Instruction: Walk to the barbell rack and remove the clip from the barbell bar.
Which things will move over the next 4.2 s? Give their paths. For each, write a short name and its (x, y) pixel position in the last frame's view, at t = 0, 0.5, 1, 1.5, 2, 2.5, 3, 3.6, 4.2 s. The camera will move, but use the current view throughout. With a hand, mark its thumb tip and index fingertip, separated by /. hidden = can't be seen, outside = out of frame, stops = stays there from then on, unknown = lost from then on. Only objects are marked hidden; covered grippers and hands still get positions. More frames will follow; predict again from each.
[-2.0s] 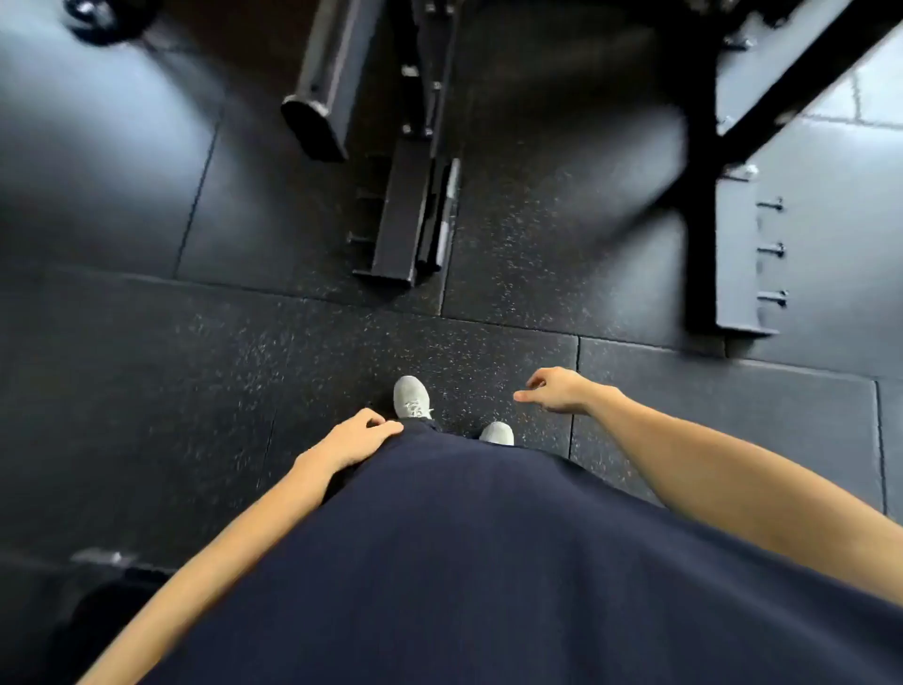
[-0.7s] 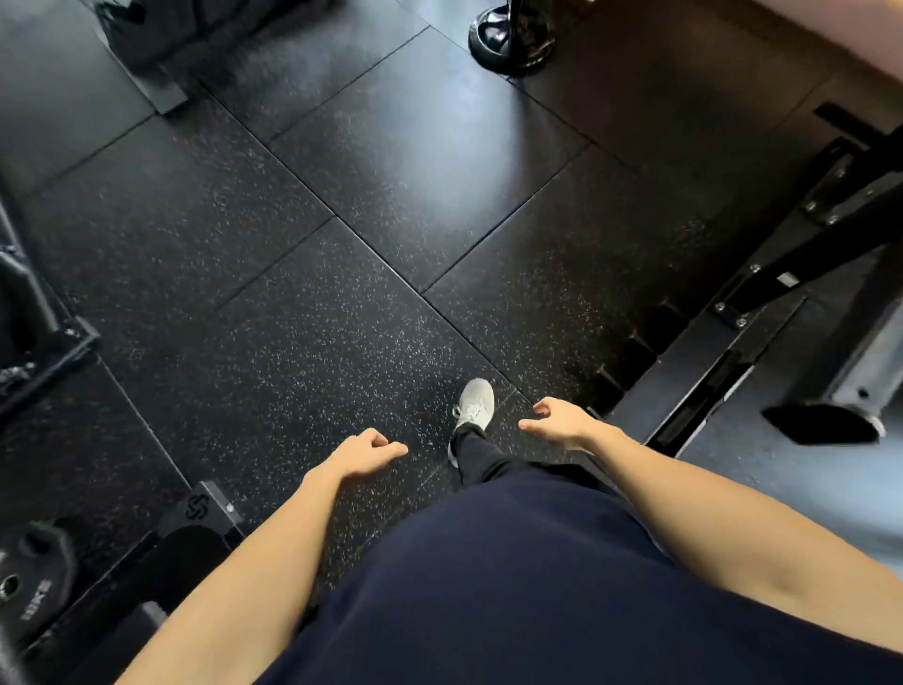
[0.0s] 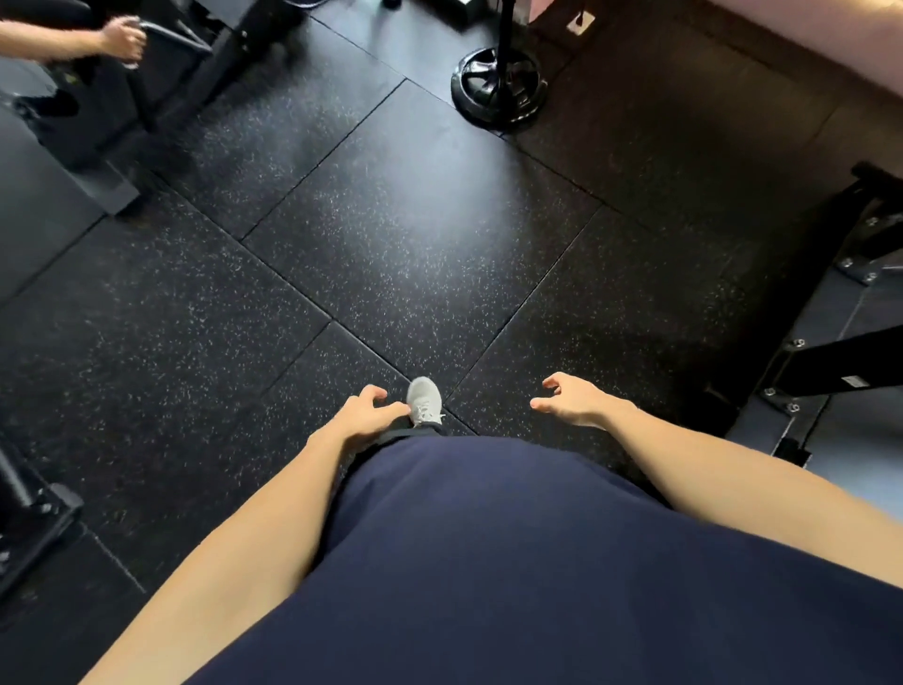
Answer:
left hand: (411, 405)/(384, 396) (409, 204)/(394, 205) (516, 52)/(504, 62) (623, 25)/(626, 38) (687, 41)/(699, 61) outside outside unknown
right hand: (531, 402)/(546, 383) (504, 226)/(523, 228) (582, 103)/(597, 122) (635, 86)/(639, 124) (650, 88)/(648, 140) (852, 7)/(878, 62) outside unknown

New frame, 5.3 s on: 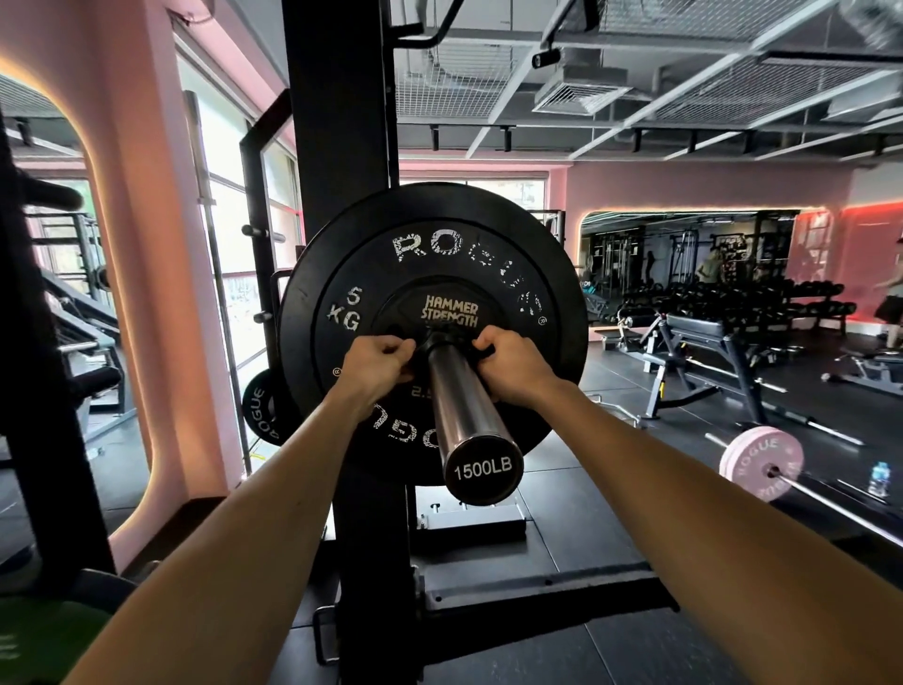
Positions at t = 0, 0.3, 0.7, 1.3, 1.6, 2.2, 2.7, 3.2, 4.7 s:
black barbell collar clip: (446, 346) (447, 345) (443, 349) (442, 350) (444, 348) (446, 346) (458, 374) (506, 488) (750, 480)
left hand: (413, 344)/(419, 352) (414, 336)/(422, 345) (420, 327)/(422, 349) (429, 318)/(414, 342) (439, 324)/(426, 345) (431, 330)/(427, 350) (433, 351)/(433, 374) (475, 446)/(511, 487) (772, 533)/(728, 451)
right hand: (481, 368)/(464, 352) (480, 369)/(467, 357) (482, 361)/(468, 370) (431, 318)/(466, 318) (444, 312)/(462, 316) (485, 316)/(484, 334) (505, 354)/(503, 371) (587, 426)/(592, 460) (784, 464)/(771, 470)

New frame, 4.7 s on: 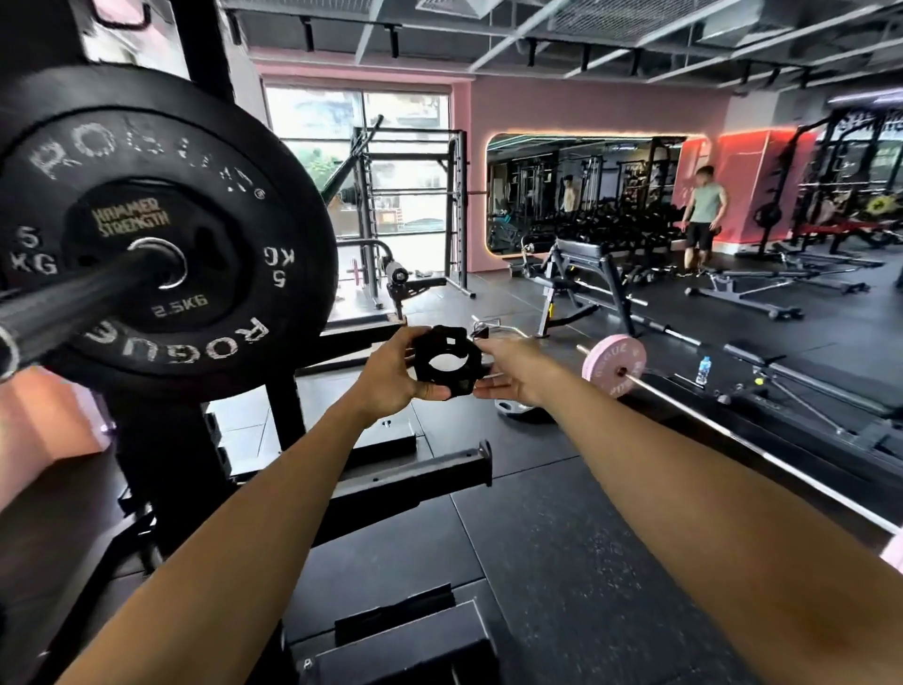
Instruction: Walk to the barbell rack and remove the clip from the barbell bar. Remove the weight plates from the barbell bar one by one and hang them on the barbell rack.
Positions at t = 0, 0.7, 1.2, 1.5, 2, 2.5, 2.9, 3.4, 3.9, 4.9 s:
black barbell collar clip: (447, 362) (441, 414) (443, 452) stops
small black 2.5 kg Hammer Strength plate: (155, 261) (155, 261) (155, 261) (155, 261) (155, 261) (155, 261) (155, 261) (155, 261) (155, 261) (119, 282)
left hand: (447, 402)/(433, 339) (435, 437)/(435, 404) (437, 475)/(438, 444) (439, 475)/(436, 442) (430, 442)/(420, 417) (401, 424)/(389, 407) (260, 436)/(243, 412) outside outside (29, 302)/outside
right hand: (470, 344)/(470, 352) (454, 408)/(458, 417) (458, 447)/(460, 454) (457, 445)/(462, 455) (468, 421)/(470, 426) (449, 423)/(451, 422) (339, 431)/(345, 402) (165, 378)/(187, 338) (188, 270)/(217, 250) (184, 284)/(214, 260)

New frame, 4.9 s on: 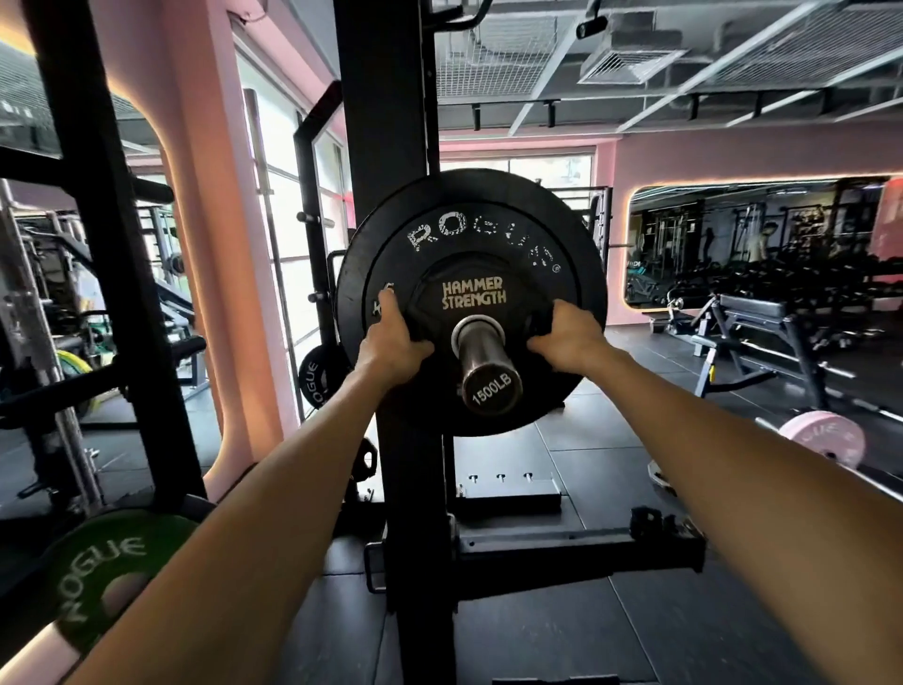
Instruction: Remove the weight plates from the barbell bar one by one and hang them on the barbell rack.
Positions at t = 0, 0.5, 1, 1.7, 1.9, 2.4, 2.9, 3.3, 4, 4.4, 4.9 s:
small black 2.5 kg Hammer Strength plate: (477, 336) (494, 389) (378, 464) outside outside outside outside outside outside outside (38, 170)
left hand: (426, 348)/(394, 306) (404, 383)/(380, 368) (221, 463)/(193, 441) outside outside outside outside outside outside outside outside
right hand: (529, 341)/(545, 322) (577, 385)/(580, 362) (473, 444)/(490, 428) outside outside outside outside outside outside outside (89, 174)/(93, 175)

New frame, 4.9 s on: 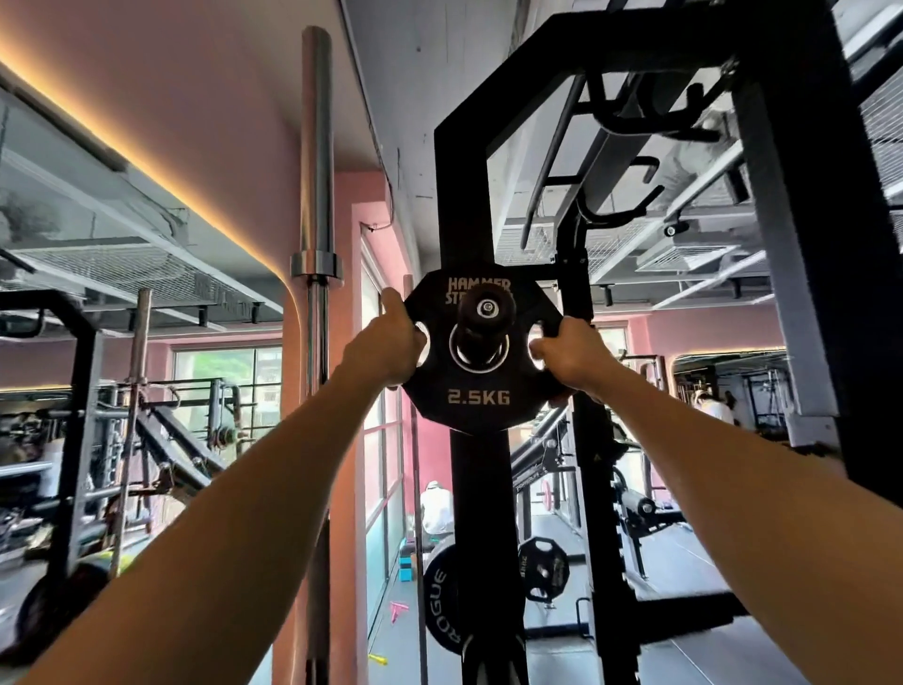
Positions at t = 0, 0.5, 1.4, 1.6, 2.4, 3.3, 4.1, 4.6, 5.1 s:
left hand: (414, 328)/(396, 313) (420, 339)/(408, 326) (568, 497)/(508, 441) (664, 538)/(573, 465) unknown
right hand: (539, 351)/(537, 351) (528, 358)/(528, 360) (644, 482)/(644, 434) (742, 518)/(713, 450) unknown

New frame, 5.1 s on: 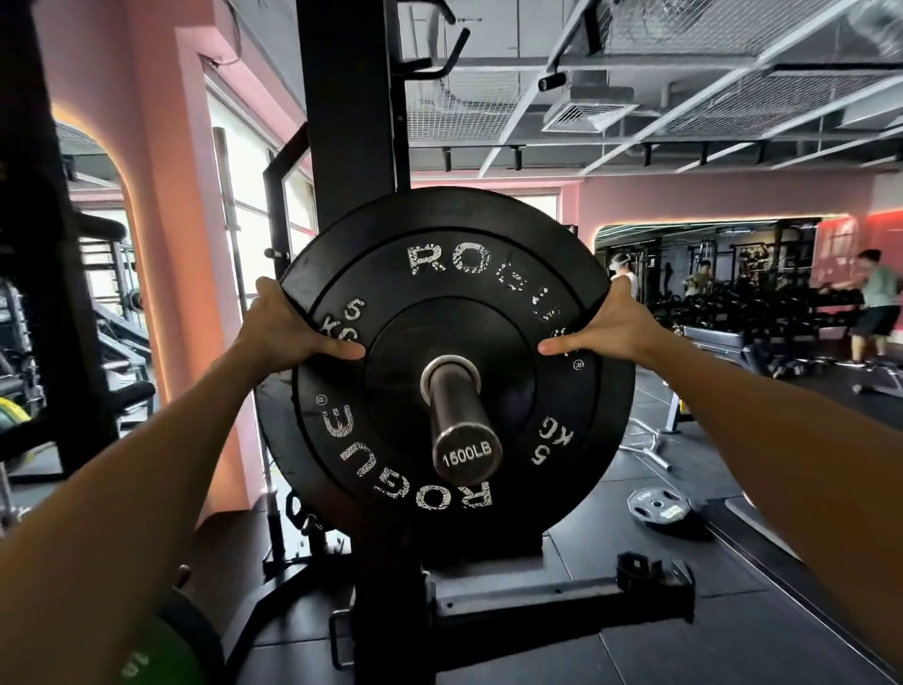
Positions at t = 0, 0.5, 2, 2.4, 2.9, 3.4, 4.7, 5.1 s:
large black 5 kg Rogue plate: (450, 376) (461, 419) outside outside outside (22, 473) (144, 417) (133, 418)
left hand: (361, 348)/(289, 293) (309, 396)/(193, 297) outside outside outside outside outside outside
right hand: (542, 347)/(600, 293) (626, 400)/(702, 302) outside outside outside outside/(20, 379) (108, 402)/(170, 365) (94, 411)/(150, 369)

